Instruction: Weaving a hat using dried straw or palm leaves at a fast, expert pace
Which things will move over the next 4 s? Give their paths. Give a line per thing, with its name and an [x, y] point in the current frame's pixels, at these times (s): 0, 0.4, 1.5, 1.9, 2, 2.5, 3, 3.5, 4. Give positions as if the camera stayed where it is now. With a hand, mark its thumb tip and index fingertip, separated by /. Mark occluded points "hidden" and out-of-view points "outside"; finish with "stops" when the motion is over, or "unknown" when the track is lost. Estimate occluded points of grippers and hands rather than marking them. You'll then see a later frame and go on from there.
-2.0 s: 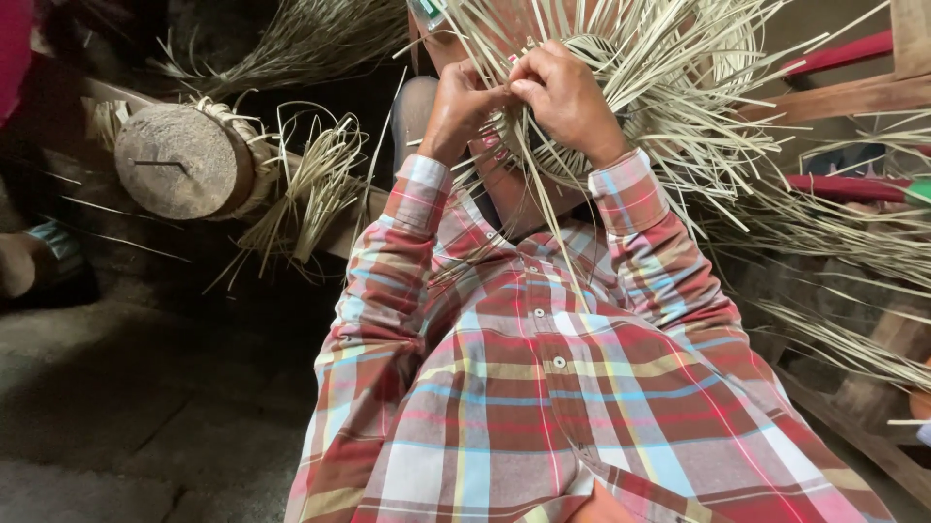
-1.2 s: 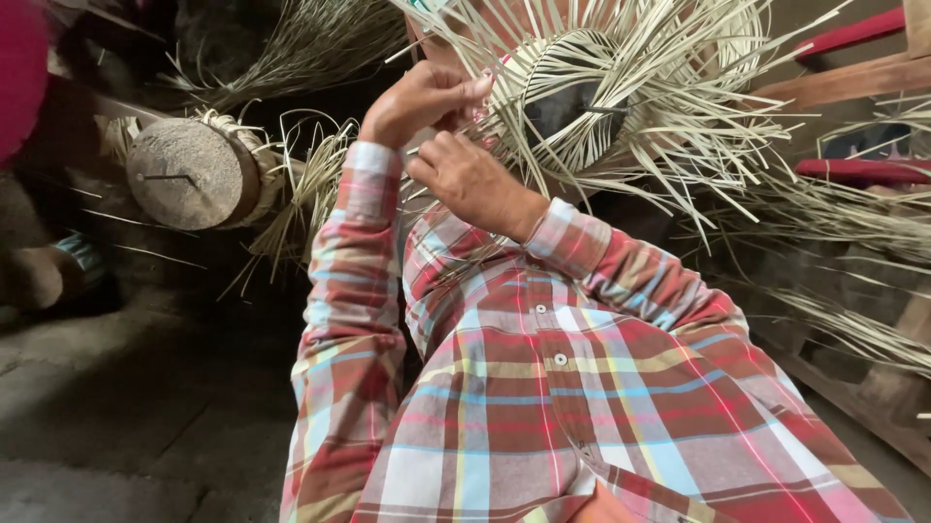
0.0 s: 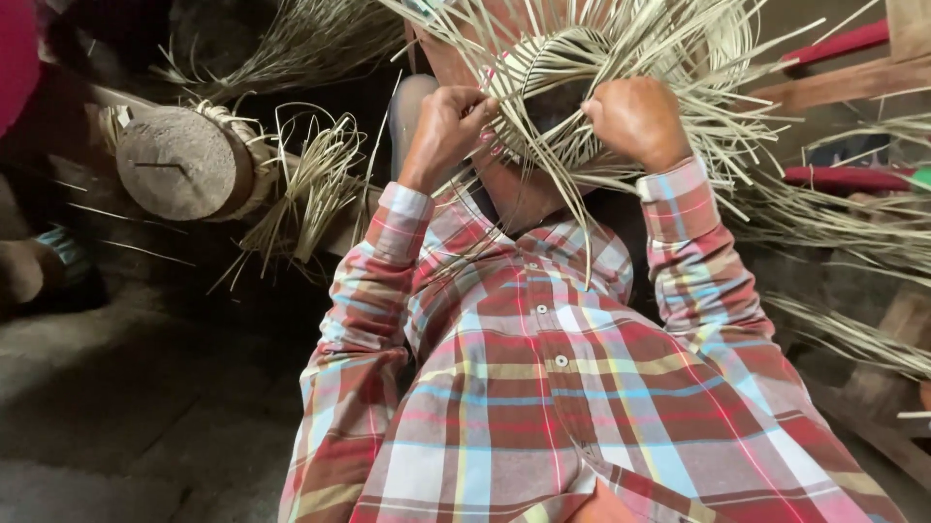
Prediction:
left hand: [494, 106]/[494, 107] [498, 107]/[499, 110] [496, 143]/[495, 135] [499, 143]/[500, 136] [500, 144]/[502, 137] [501, 148]/[504, 134] [485, 149]/[492, 135] [500, 143]/[502, 132] [501, 144]/[503, 141]
right hand: [589, 104]/[610, 117] [608, 105]/[595, 99] [608, 93]/[639, 71] [534, 135]/[515, 117] [512, 143]/[505, 130] [514, 124]/[507, 123] [516, 124]/[509, 122] [519, 139]/[510, 131] [518, 132]/[511, 120]

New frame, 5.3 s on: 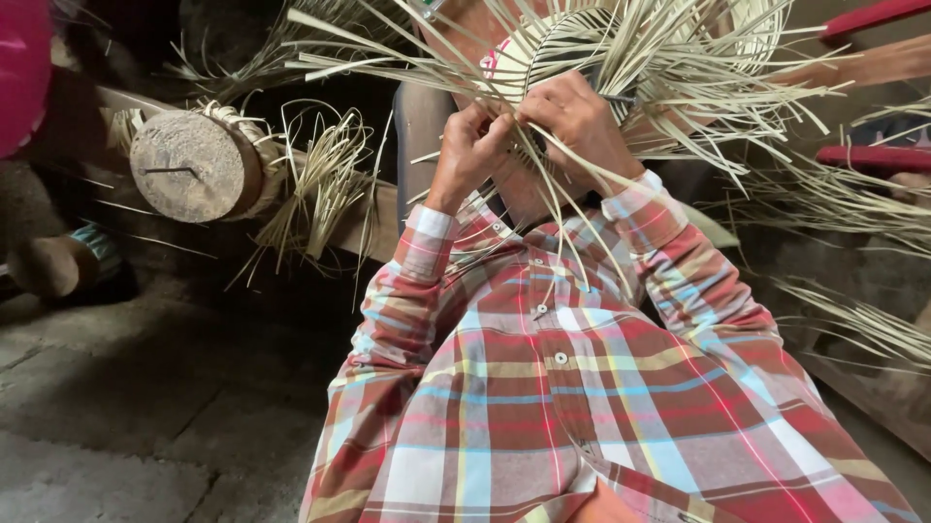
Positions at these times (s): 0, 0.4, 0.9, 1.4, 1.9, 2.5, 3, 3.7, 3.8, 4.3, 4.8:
left hand: [509, 122]/[511, 125] [510, 129]/[513, 113] [508, 116]/[514, 117] [509, 118]/[514, 111] [509, 116]/[511, 111] [511, 110]/[511, 111] [518, 118]/[519, 119] [522, 116]/[517, 110] [519, 117]/[516, 109] [516, 126]/[518, 106] [500, 113]/[490, 127]
right hand: [533, 122]/[522, 113] [520, 115]/[519, 107] [525, 118]/[527, 111] [512, 98]/[517, 94] [526, 103]/[513, 95] [522, 121]/[529, 118] [559, 109]/[558, 100] [527, 63]/[515, 58] [534, 90]/[525, 88] [527, 114]/[528, 108] [464, 201]/[461, 206]

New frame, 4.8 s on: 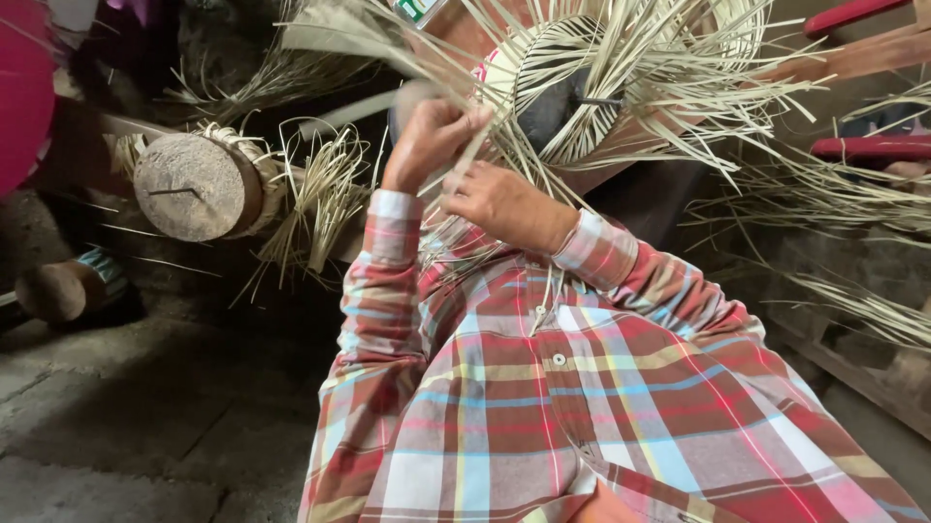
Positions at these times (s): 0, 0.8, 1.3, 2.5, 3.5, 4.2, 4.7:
left hand: [488, 115]/[479, 130] [483, 142]/[487, 136] [481, 141]/[483, 132] [494, 126]/[494, 119] [505, 123]/[502, 107] [496, 114]/[499, 108] [504, 109]/[503, 115]
right hand: [454, 204]/[451, 208] [491, 131]/[481, 124] [495, 127]/[489, 116] [504, 113]/[494, 97] [506, 98]/[500, 99] [499, 87]/[503, 91] [544, 98]/[533, 88]

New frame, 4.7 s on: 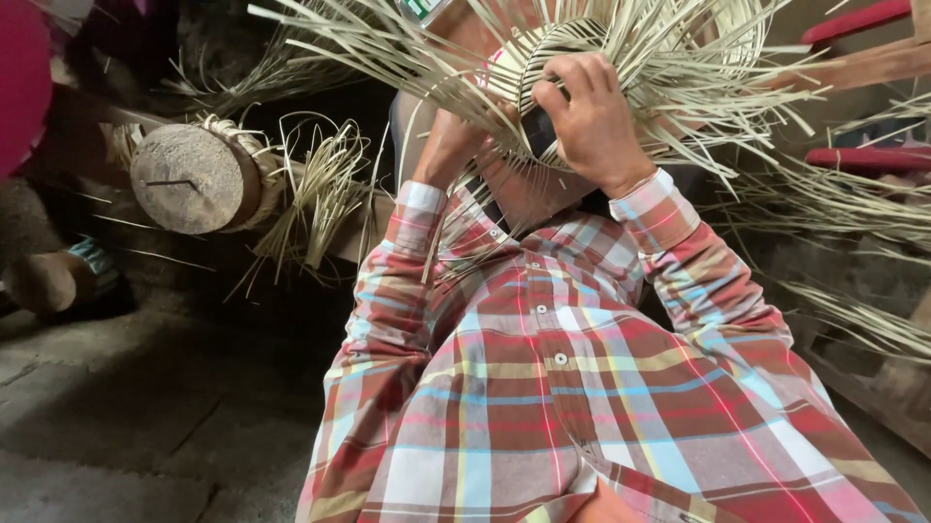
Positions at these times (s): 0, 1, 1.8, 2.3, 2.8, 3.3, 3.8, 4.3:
left hand: [512, 112]/[511, 118] [514, 114]/[510, 110] [506, 106]/[507, 101] [501, 127]/[505, 101] [509, 110]/[508, 112] [514, 115]/[515, 93] [517, 112]/[515, 99] [504, 118]/[504, 93]
right hand: [553, 102]/[543, 91] [555, 107]/[550, 105] [529, 39]/[505, 59] [525, 156]/[498, 180] [522, 149]/[515, 155] [525, 105]/[506, 80] [519, 81]/[518, 58] [499, 120]/[493, 122]

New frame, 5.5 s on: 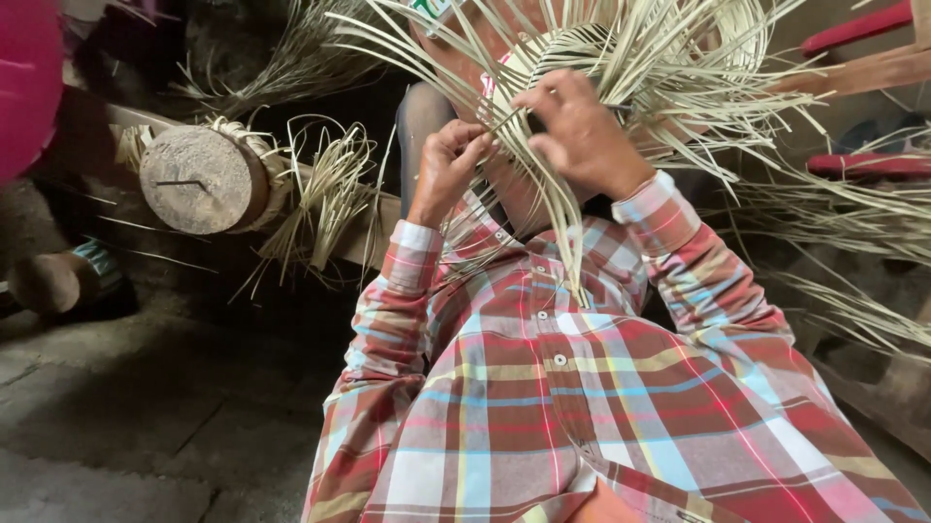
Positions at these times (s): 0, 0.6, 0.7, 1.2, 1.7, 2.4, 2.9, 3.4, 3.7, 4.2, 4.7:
left hand: [489, 140]/[493, 138] [492, 142]/[497, 138] [492, 143]/[497, 139] [493, 142]/[498, 132] [493, 145]/[495, 130] [500, 143]/[502, 126] [501, 135]/[507, 130] [501, 126]/[507, 133] [507, 130]/[516, 115] [510, 122]/[510, 128] [511, 119]/[514, 124]
right hand: [546, 132]/[521, 98] [520, 132]/[496, 123] [505, 112]/[500, 109] [500, 126]/[500, 120] [502, 120]/[510, 115] [504, 117]/[500, 113] [507, 121]/[504, 121] [523, 123]/[508, 122] [515, 105]/[510, 93] [517, 107]/[515, 99] [533, 104]/[524, 106]

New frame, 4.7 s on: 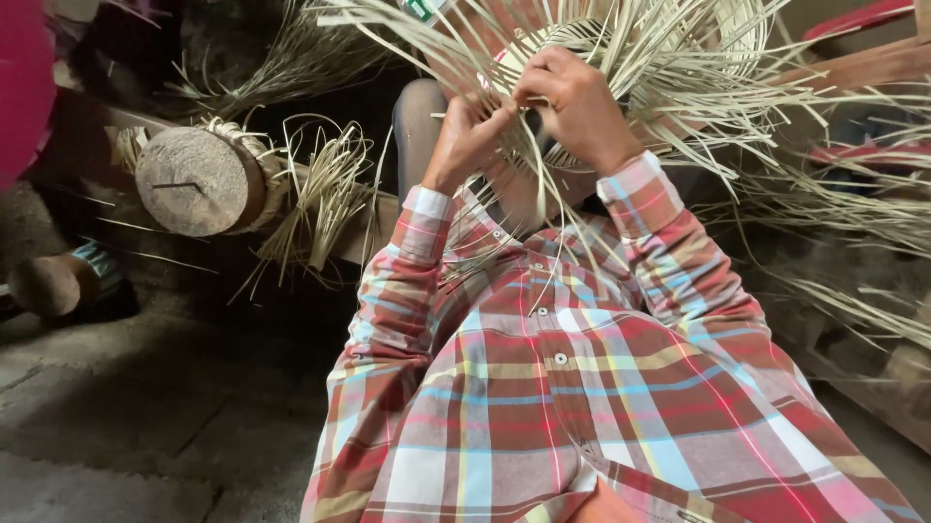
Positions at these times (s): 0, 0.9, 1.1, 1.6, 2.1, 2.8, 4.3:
left hand: [511, 114]/[514, 120] [511, 100]/[514, 109] [514, 108]/[514, 111] [518, 109]/[514, 111] [520, 109]/[516, 112] [518, 112]/[517, 112] [505, 102]/[503, 101]
right hand: [532, 99]/[524, 101] [532, 84]/[528, 93] [554, 118]/[547, 117] [551, 107]/[553, 102] [555, 98]/[555, 92] [552, 98]/[539, 88] [520, 150]/[511, 179]

